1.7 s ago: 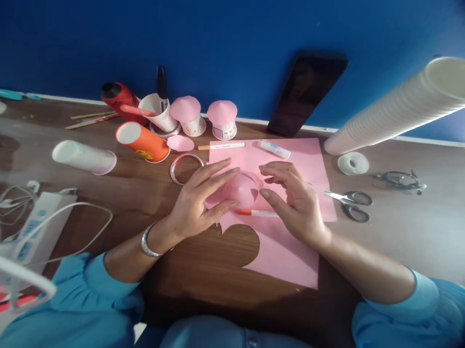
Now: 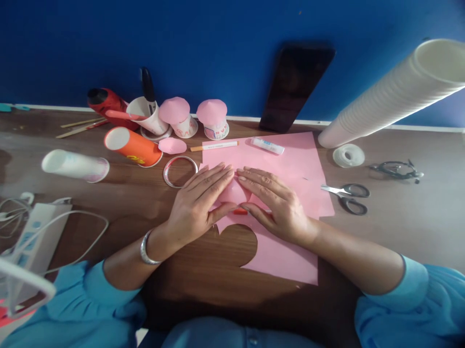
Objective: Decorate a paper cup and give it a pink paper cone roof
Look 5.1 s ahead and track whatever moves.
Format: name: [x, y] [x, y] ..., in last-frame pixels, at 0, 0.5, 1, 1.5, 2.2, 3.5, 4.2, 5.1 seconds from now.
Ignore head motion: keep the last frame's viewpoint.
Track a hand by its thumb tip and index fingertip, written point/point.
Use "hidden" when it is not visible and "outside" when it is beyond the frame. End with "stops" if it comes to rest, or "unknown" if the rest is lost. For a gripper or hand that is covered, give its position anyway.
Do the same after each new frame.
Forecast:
left hand: [237, 205]/[240, 173] [241, 217]/[233, 162] [258, 200]/[260, 164] [253, 191]/[259, 171] [256, 195]/[263, 173] [257, 206]/[259, 167] [255, 204]/[259, 167] [258, 197]/[262, 181]
right hand: [242, 206]/[236, 176] [257, 194]/[251, 170] [273, 177]/[265, 166] [269, 179]/[261, 172] [266, 180]/[258, 173] [270, 197]/[256, 186] [275, 199]/[254, 191] [288, 203]/[268, 204]

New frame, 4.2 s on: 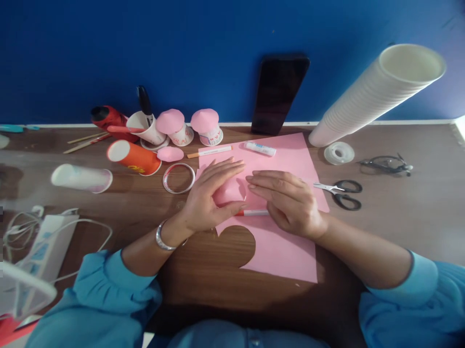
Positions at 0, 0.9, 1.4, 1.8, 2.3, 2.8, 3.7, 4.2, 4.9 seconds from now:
left hand: [249, 205]/[249, 169] [250, 198]/[253, 182] [246, 191]/[250, 190] [247, 192]/[251, 191] [247, 192]/[250, 179] [249, 192]/[252, 184] [251, 194]/[253, 191] [230, 217]/[218, 145] [230, 203]/[229, 177]
right hand: [266, 198]/[245, 192] [279, 202]/[259, 203] [275, 202]/[257, 204] [276, 201]/[259, 204] [276, 200]/[258, 202] [275, 200]/[257, 201] [275, 199]/[256, 202] [275, 197]/[259, 189] [210, 207]/[203, 189]

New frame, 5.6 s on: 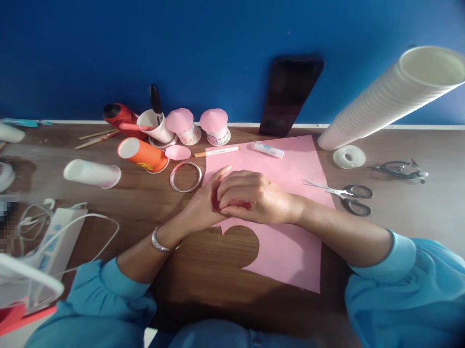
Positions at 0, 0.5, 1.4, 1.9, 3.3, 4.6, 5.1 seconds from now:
paper cup with pink cone roof: [233, 198] [234, 199] [234, 200] [237, 197] [246, 194] [243, 198] [237, 191]
left hand: [242, 209]/[233, 168] [239, 208]/[240, 176] [241, 208]/[234, 168] [247, 208]/[239, 172] [267, 201]/[268, 188] [251, 225]/[265, 167] [249, 207]/[234, 163]
right hand: [223, 205]/[224, 213] [222, 209]/[215, 204] [221, 199]/[221, 208] [234, 200]/[224, 191] [310, 221]/[299, 210] [303, 219]/[291, 209] [292, 222]/[284, 207]

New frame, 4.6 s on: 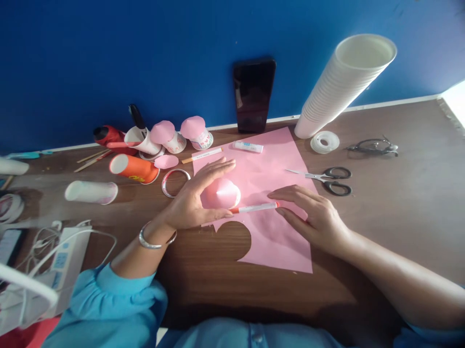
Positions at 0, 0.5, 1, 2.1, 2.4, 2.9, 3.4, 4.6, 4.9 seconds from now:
paper cup with pink cone roof: [222, 194] [221, 189] [219, 192] [219, 194] [220, 192] [221, 191] [225, 191] [218, 131] [218, 130]
left hand: [234, 218]/[237, 164] [235, 203]/[216, 164] [231, 206]/[208, 165] [231, 201]/[218, 171] [231, 202]/[218, 171] [234, 205]/[217, 173] [232, 206]/[220, 171] [231, 148]/[215, 129] [228, 144]/[208, 124]
right hand: [281, 206]/[269, 198] [271, 210]/[261, 198] [206, 207]/[202, 180] [204, 210]/[200, 184] [206, 206]/[201, 185] [210, 210]/[207, 180] [245, 199]/[247, 170] [258, 186]/[254, 173] [260, 185]/[253, 176]

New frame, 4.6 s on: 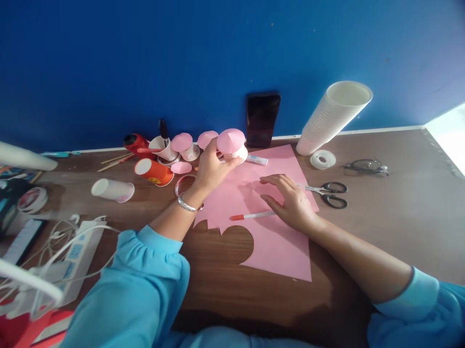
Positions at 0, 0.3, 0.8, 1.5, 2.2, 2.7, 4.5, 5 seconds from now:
left hand: [241, 159]/[228, 142] [238, 155]/[222, 138] [236, 154]/[220, 136] [224, 162]/[222, 145] [213, 169]/[217, 168] [239, 191]/[233, 192] [342, 116]/[345, 126] [343, 107]/[344, 122]
right hand: [263, 193]/[260, 181] [265, 192]/[259, 184] [263, 198]/[256, 194] [265, 196]/[257, 194] stops

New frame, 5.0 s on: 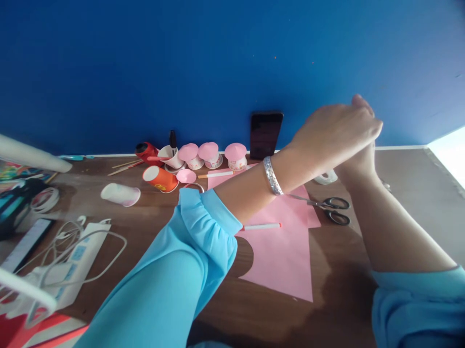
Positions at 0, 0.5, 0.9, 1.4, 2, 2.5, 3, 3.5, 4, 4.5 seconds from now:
white marker with red cap: [259, 226] [259, 226] [259, 226] [259, 226] [261, 237] [271, 251] [281, 241] [264, 179] [295, 210] [311, 223]
metal bangle ring: [192, 193] [192, 193] [192, 193] [192, 193] [192, 193] [192, 193] [193, 195] [192, 202] [215, 212] [274, 259]
left hand: [341, 128]/[343, 142] [347, 115]/[343, 131] [339, 132]/[354, 128] [223, 246]/[224, 240] [216, 242]/[217, 234] [202, 226]/[205, 224] [195, 206]/[193, 200] [191, 212]/[193, 215] [210, 229]/[212, 231] [266, 276]/[263, 282]

